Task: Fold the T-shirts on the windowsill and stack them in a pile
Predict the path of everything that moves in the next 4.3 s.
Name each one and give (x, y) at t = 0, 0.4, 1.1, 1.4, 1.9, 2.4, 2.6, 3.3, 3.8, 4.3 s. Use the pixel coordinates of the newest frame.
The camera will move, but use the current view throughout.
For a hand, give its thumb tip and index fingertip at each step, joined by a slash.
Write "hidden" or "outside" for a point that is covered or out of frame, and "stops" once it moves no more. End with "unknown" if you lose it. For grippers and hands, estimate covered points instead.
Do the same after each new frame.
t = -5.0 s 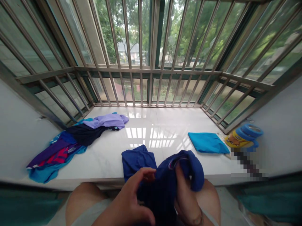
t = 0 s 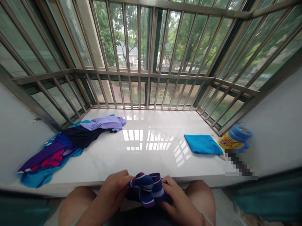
navy blue polo shirt: (147, 196) (147, 201) (143, 199) (140, 169) (147, 154) (147, 155) (145, 155) (143, 157) (142, 158) (137, 156)
left hand: (130, 183)/(137, 184) (124, 194)/(135, 187) (93, 189)/(97, 185) (93, 141)/(88, 142) (135, 135)/(135, 130) (136, 161)/(135, 150) (133, 167)/(132, 155) (122, 158)/(121, 149) (139, 147)/(141, 143) (164, 147)/(167, 141)

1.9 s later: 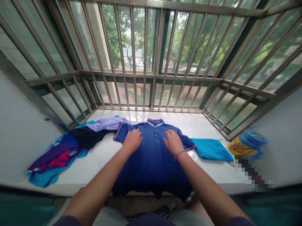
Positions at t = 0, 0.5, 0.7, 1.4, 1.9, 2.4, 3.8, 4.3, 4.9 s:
navy blue polo shirt: (152, 157) (152, 158) (150, 159) (148, 160) (147, 161) (142, 159) (136, 159) stops
left hand: (140, 137)/(140, 132) (140, 164)/(139, 152) (137, 170)/(137, 157) (127, 160)/(126, 151) (144, 150)/(146, 145) (170, 151)/(172, 144) (173, 141)/(170, 142) (173, 139)/(173, 137) (175, 151)/(176, 147)
right hand: (165, 137)/(165, 132) (160, 168)/(162, 155) (158, 175)/(159, 160) (186, 154)/(187, 150) (188, 143)/(190, 144) (177, 138)/(179, 135) (181, 165)/(183, 166) (175, 177)/(174, 170) (173, 178)/(172, 166)

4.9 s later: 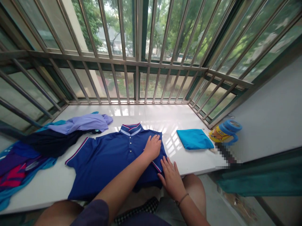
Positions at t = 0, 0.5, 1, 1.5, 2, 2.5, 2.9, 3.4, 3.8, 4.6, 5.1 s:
navy blue polo shirt: (120, 160) (120, 162) (128, 161) (130, 164) (136, 163) (139, 162) (138, 162) (138, 161) (139, 161) (133, 161) (137, 157)
left hand: (161, 145)/(162, 141) (156, 177)/(159, 165) (145, 172)/(146, 161) (73, 168)/(67, 173) (113, 185)/(116, 170) (92, 185)/(96, 178) (79, 185)/(89, 176) (108, 153)/(109, 145) (103, 147)/(101, 141) (111, 137)/(108, 133) (126, 130)/(125, 128)
right hand: (159, 173)/(159, 161) (161, 166)/(161, 156) (168, 164)/(167, 154) (159, 168)/(157, 157) (127, 179)/(126, 164) (122, 172)/(121, 162) (124, 171)/(122, 163) (123, 173)/(121, 164) (123, 172)/(121, 165) (147, 133)/(148, 129) (144, 128)/(145, 127)

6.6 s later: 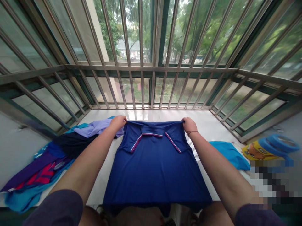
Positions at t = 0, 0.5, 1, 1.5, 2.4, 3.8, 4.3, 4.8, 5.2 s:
navy blue polo shirt: (155, 164) (157, 170) (158, 172) (156, 169) (155, 177) (155, 173) (155, 173) (155, 177) (154, 165)
left hand: (126, 122)/(126, 122) (122, 159)/(126, 158) (127, 145)/(129, 143) (127, 139)/(125, 138) (116, 161)/(114, 157) (98, 203)/(104, 196) unknown
right hand: (184, 122)/(181, 122) (194, 158)/(189, 156) (188, 149)/(182, 144) (179, 138)/(179, 137) (195, 167)/(195, 158) (211, 197)/(204, 192) (221, 204)/(220, 200) (222, 169)/(218, 167) (188, 159)/(188, 150)

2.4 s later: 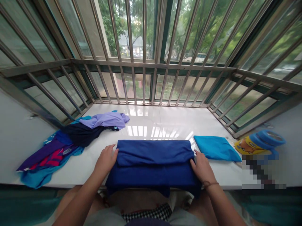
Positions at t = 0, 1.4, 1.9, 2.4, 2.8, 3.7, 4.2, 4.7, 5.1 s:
navy blue polo shirt: (154, 164) (154, 161) (154, 162) (154, 163) (153, 155) (153, 154) (153, 154) (154, 154) (163, 157)
left hand: (118, 150)/(117, 146) (103, 184)/(108, 179) unknown
right hand: (191, 157)/(191, 149) (203, 183)/(197, 178) (211, 188)/(211, 185) (213, 157)/(210, 156) (184, 150)/(185, 143) (181, 147)/(182, 146) (195, 159)/(190, 159) (190, 158)/(197, 160) (201, 142)/(203, 143)

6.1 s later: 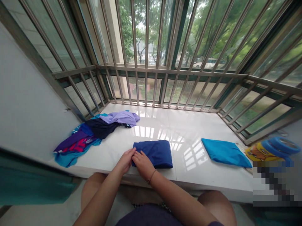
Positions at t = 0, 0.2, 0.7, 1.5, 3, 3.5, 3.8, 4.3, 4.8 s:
navy blue polo shirt: (154, 154) (154, 154) (151, 152) (156, 155) (156, 156) (157, 156) (157, 154) (157, 163) (170, 173)
left hand: (137, 147)/(137, 151) (140, 147)/(139, 148) (139, 142)/(141, 142) (140, 150)/(140, 145) (134, 157)/(137, 150) (135, 153)/(135, 153) (132, 152)/(134, 152) (146, 169)/(149, 156) (161, 174)/(162, 171)
right hand: (135, 161)/(130, 158) (137, 162)/(132, 158) (165, 155)/(158, 143) (177, 167)/(171, 149) (135, 176)/(139, 154) (140, 163)/(139, 156) (146, 157)/(144, 155) (171, 144)/(161, 146) (187, 168)/(181, 158)

